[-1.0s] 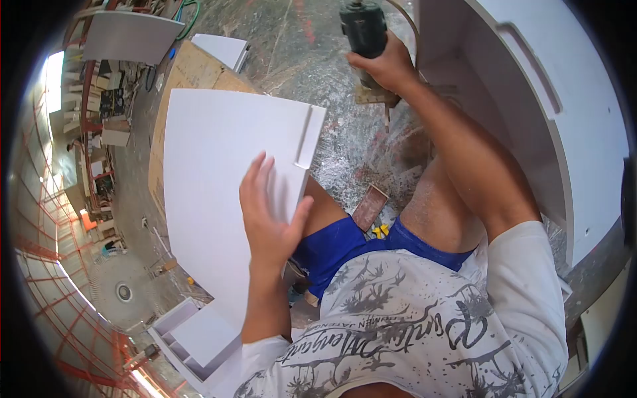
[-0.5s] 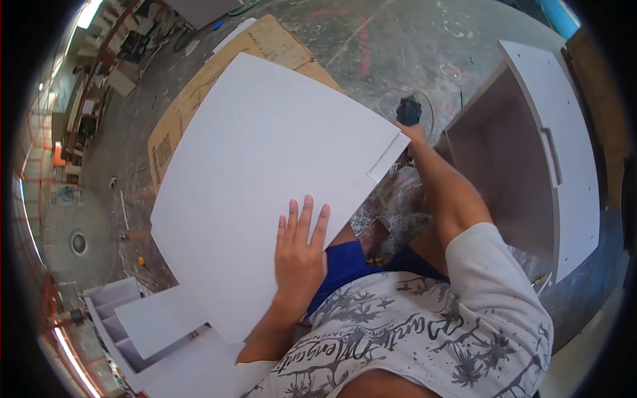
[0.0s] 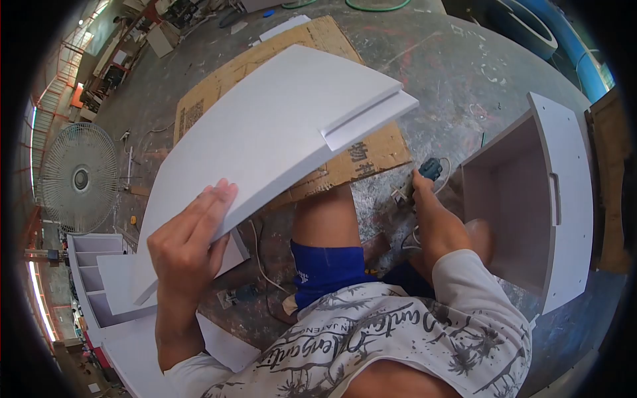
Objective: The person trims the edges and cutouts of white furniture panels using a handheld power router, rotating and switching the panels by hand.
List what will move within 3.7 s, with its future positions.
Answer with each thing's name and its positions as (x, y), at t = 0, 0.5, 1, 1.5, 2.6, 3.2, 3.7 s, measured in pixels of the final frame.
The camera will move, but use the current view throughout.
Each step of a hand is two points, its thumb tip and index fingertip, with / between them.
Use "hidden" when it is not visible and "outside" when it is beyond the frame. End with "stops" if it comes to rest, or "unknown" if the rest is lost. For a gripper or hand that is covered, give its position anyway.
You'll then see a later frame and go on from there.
white panel with corner groove: (247, 141) (225, 129) (226, 125) (276, 152) (291, 171) (293, 186) (279, 191)
left hand: (220, 226)/(232, 186) (191, 207)/(185, 177) (179, 199)/(163, 174) (235, 241)/(239, 208) (266, 271)/(286, 246) (254, 289)/(258, 266) (253, 293)/(258, 266)
right hand: (411, 169)/(425, 184) (411, 172)/(426, 188) (413, 176)/(424, 185) (410, 176)/(417, 181) (388, 154)/(408, 141) (393, 199)/(388, 190) (378, 216)/(368, 196)

